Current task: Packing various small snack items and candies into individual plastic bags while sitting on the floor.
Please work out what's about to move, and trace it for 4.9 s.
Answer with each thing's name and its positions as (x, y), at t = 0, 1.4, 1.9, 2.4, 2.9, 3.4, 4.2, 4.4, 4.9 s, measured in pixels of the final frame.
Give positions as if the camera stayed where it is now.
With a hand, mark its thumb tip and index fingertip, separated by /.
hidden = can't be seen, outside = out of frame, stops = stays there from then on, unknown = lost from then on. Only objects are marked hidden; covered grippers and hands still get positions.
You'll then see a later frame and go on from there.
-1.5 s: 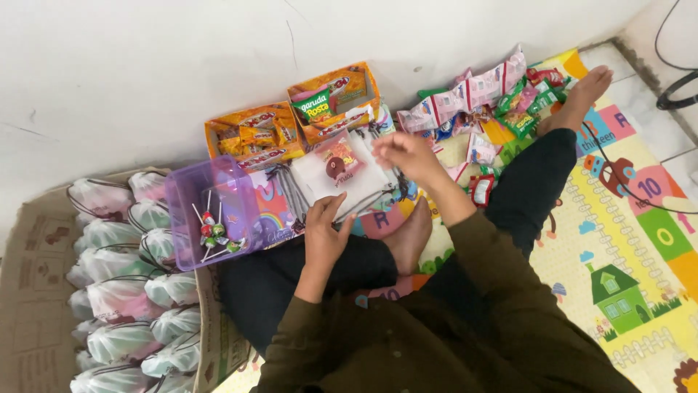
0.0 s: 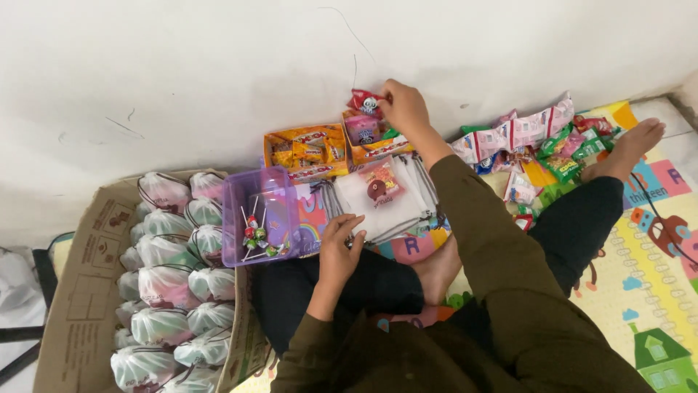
red Hello Panda snack packet: (366, 104) (399, 226) (394, 247) (399, 254) (410, 262) (410, 242) (390, 212) stops
left hand: (363, 232)/(363, 218) (364, 211)/(372, 212) (371, 225)/(371, 227) (381, 227)/(381, 228) (378, 236)/(376, 229) (382, 237)/(382, 233) (369, 231)/(346, 217) (367, 220)/(349, 215) (378, 202)/(380, 201)
right hand: (378, 103)/(382, 99) (420, 211)/(422, 214) (407, 252)/(415, 248) (412, 259)/(420, 255) (427, 268)/(433, 263) (422, 249)/(429, 247) (400, 218)/(406, 216) (400, 218)/(405, 216) (402, 225)/(412, 209)

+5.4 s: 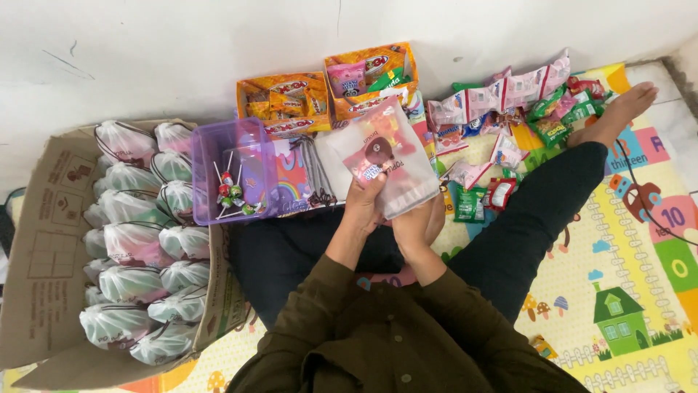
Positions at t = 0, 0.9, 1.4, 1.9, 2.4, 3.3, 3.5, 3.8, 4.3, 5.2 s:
red Hello Panda snack packet: (371, 166) (359, 156) (365, 161) (364, 144) (353, 143) hidden hidden hidden (357, 142) (357, 142)
translucent drawstring bag with bear print: (384, 159) (377, 163) (375, 165) (373, 166) (361, 159) (335, 163) stops
orange wrapped snack bar: hidden hidden hidden hidden hidden hidden hidden hidden (308, 86) (356, 140)
left hand: (391, 173)/(379, 161) (355, 169)/(366, 171) (373, 173)/(369, 162) (381, 173)/(368, 146) (375, 170)/(362, 142) (361, 169)/(347, 142) (360, 168)/(344, 145) (358, 168)/(342, 140) (323, 157)/(317, 135) (334, 148)/(335, 139)
right hand: (388, 189)/(407, 171) (379, 209)/(377, 194) (373, 192)/(376, 164) (399, 159)/(375, 149) (385, 154)/(370, 149) (305, 103)/(301, 101) (311, 95)/(310, 94) (312, 95)/(313, 96) (312, 88)/(304, 74) (406, 149)/(402, 142)

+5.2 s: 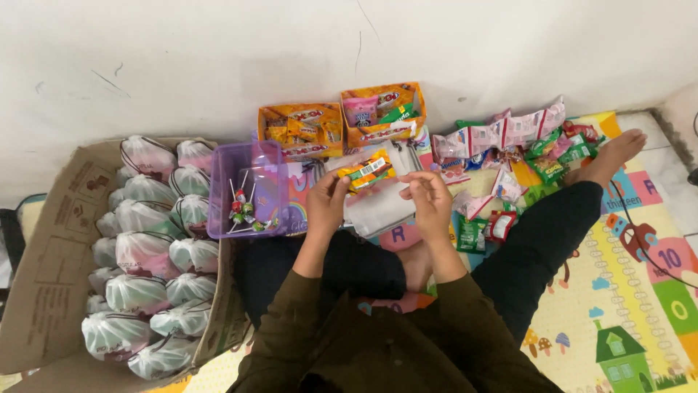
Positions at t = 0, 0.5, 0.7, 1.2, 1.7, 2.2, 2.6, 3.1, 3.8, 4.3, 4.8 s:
translucent drawstring bag with bear print: (376, 199) (376, 199) (376, 199) (376, 199) (376, 199) (376, 199) (376, 199) (389, 173) (381, 176) stops
orange wrapped snack bar: (368, 170) (391, 195) (389, 200) (395, 213) (386, 208) (399, 219) (428, 233) (408, 237) (391, 196) (386, 184) (383, 176)
left hand: (346, 177)/(348, 169) (370, 188)/(377, 181) (365, 188)/(374, 181) (376, 202)/(377, 196) (363, 200)/(368, 193) (379, 211)/(379, 191) (382, 237)/(386, 216) (381, 225)/(381, 216) (385, 224)/(383, 220) (389, 222)/(388, 219) (387, 219)/(384, 216)
right hand: (414, 181)/(411, 175) (409, 193)/(410, 189) (404, 197)/(407, 198) (412, 214)/(416, 215) (404, 226)/(401, 215) (412, 230)/(420, 221) (444, 242)/(452, 232) (423, 246)/(428, 238) (396, 216)/(406, 214) (391, 204)/(402, 200) (387, 214)/(384, 202)

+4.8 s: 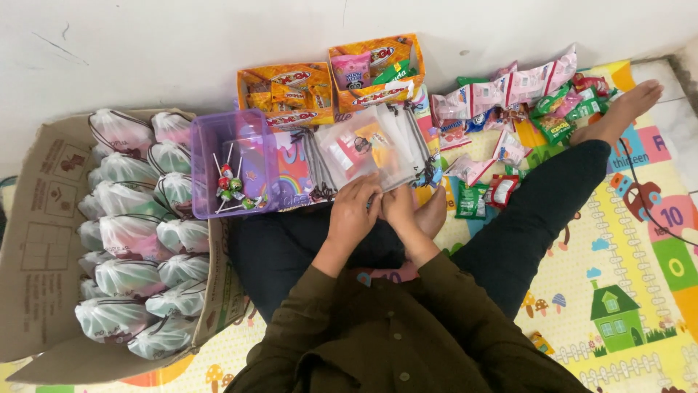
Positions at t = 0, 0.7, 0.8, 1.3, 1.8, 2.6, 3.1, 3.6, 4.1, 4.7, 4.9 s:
orange wrapped snack bar: (377, 146) (377, 134) stops
lollipop with brown and white wrapper: hidden hidden hidden hidden hidden hidden hidden hidden hidden (233, 142) (250, 149)
left hand: (383, 193)/(379, 191) (388, 190)/(385, 187) (389, 191)/(386, 187) (378, 173)/(365, 147) (330, 162)/(324, 144) (176, 179)/(181, 159) (191, 173)/(195, 154) (187, 173)/(195, 153) (200, 171)/(208, 153) (220, 163)/(220, 145) (253, 155)/(233, 135)
right hand: (382, 186)/(379, 173) (376, 179)/(376, 168) (376, 179)/(376, 167) (373, 177)/(374, 165) (379, 207)/(379, 204) (250, 212)/(229, 195) (251, 184)/(249, 174) (250, 156)/(250, 161) (246, 165)/(247, 172) (242, 159)/(236, 141) (254, 162)/(242, 142)

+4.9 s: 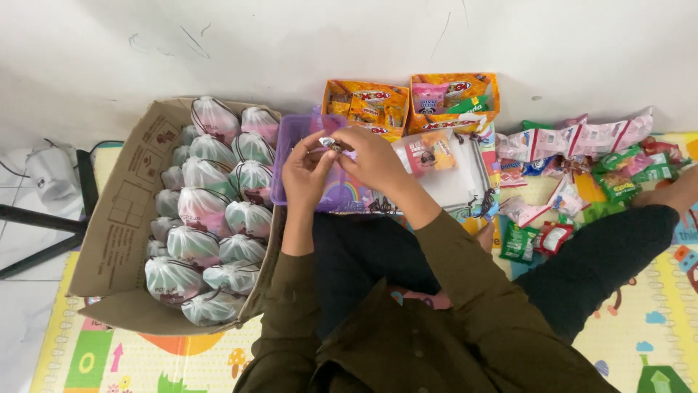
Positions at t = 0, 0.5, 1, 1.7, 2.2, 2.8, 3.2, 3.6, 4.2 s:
lollipop with brown and white wrapper: (333, 146) (394, 178) (421, 211) (441, 235) (440, 215) (424, 174) hidden hidden hidden
left hand: (334, 152)/(322, 131) (387, 176)/(385, 172) (411, 206)/(410, 198) (428, 214)/(440, 205) (430, 214)/(440, 203) (436, 210)/(445, 207) (435, 209)/(445, 205) (438, 209)/(446, 207) (403, 177)/(431, 157)
right hand: (333, 159)/(328, 139) (411, 186)/(407, 185) (438, 223)/(436, 216) (458, 255)/(454, 246) (449, 235)/(446, 226) (438, 207)/(434, 212) (437, 206)/(431, 211) (436, 189)/(426, 190) (444, 228)/(440, 222)

